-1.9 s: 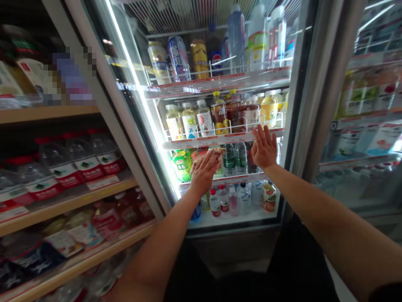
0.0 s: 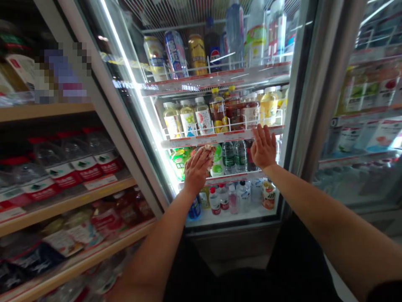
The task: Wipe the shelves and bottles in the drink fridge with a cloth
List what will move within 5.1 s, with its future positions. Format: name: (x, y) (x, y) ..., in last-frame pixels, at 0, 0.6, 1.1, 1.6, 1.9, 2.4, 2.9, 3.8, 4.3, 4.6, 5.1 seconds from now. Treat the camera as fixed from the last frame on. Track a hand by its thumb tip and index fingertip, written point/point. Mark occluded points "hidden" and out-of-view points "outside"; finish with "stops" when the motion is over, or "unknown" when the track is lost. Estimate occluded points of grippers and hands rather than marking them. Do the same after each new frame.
patterned cleaning cloth: (206, 155) (206, 157) (203, 153) (203, 141) (199, 123) (215, 127) (206, 88) (212, 118) (208, 135) (205, 138) (202, 153)
left hand: (206, 165)/(214, 158) (207, 168)/(214, 160) (202, 164)/(209, 154) (200, 151)/(208, 142) (200, 140)/(207, 128) (209, 137)/(221, 128) (204, 110)/(214, 96) (208, 132)/(220, 119) (203, 149)/(213, 140) (203, 152)/(212, 142) (198, 164)/(208, 154)
right hand: (254, 143)/(252, 127) (254, 145)/(252, 129) (254, 146)/(253, 129) (254, 146)/(253, 130) (254, 118)/(252, 98) (246, 121)/(249, 101) stops

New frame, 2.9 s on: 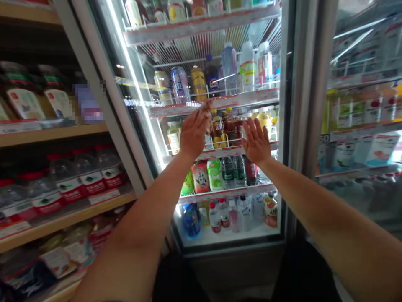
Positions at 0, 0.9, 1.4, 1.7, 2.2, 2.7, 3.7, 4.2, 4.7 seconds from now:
patterned cleaning cloth: (205, 112) (210, 136) (207, 151) (205, 154) (201, 168) (192, 169) (202, 179) (218, 173) (213, 152)
left hand: (203, 130)/(212, 117) (207, 148)/(218, 138) (202, 164)/(212, 156) (203, 167)/(211, 158) (198, 178)/(207, 169) (190, 180)/(199, 169) (200, 189)/(207, 181) (215, 183)/(221, 175) (211, 163)/(218, 153)

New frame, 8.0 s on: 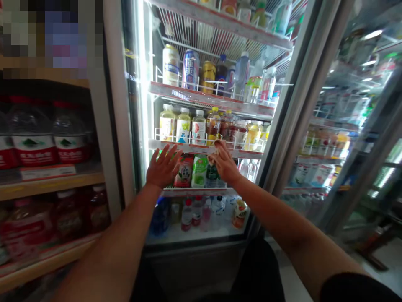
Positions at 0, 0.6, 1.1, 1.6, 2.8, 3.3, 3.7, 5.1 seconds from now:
patterned cleaning cloth: (217, 151) (213, 156) (217, 146) (213, 151) (189, 142) (201, 140) (213, 144) (207, 174)
right hand: (215, 160)/(208, 156) (211, 163)/(207, 164) (217, 157)/(210, 155) (215, 158)/(206, 149) (192, 150)/(179, 141) (204, 148)/(194, 135) (216, 154)/(208, 142) (210, 182)/(199, 175)

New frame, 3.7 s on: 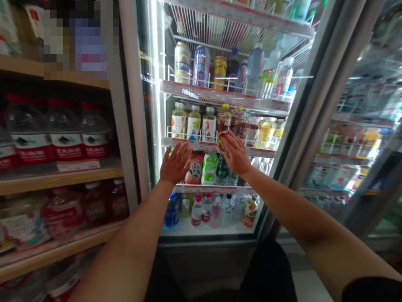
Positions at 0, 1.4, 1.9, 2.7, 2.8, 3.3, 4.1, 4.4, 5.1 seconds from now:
patterned cleaning cloth: (224, 140) (218, 171) (201, 165) (209, 155) (208, 157) (205, 142) (210, 137) (214, 143) (217, 144)
right hand: (227, 151)/(219, 138) (220, 179)/(210, 171) (205, 177)/(194, 170) (213, 162)/(202, 153) (212, 163)/(201, 155) (208, 152)/(197, 139) (214, 146)/(204, 135) (217, 152)/(206, 141) (215, 154)/(210, 139)

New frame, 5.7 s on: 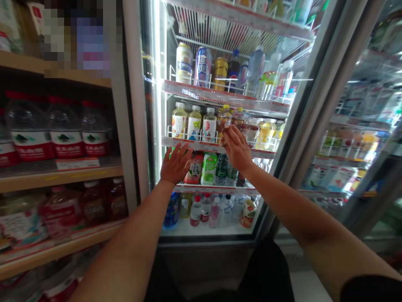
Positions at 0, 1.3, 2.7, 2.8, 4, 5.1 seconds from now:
patterned cleaning cloth: (227, 136) (242, 154) (220, 155) (218, 157) (217, 155) (216, 154)
right hand: (228, 146)/(223, 131) (241, 160)/(236, 148) (221, 162)/(214, 151) (220, 164)/(212, 153) stops

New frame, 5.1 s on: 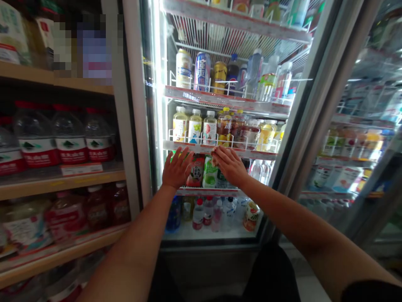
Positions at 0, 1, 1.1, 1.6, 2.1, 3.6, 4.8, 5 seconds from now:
patterned cleaning cloth: (217, 156) (216, 153) (217, 155) (228, 163) (241, 169) (203, 141) (222, 155) (226, 157)
right hand: (219, 164)/(211, 153) (218, 160)/(210, 149) (220, 162)/(212, 151) (230, 171)/(223, 160) (242, 175)/(236, 166) (204, 148)/(196, 133) (223, 162)/(215, 152) (227, 165)/(221, 154)

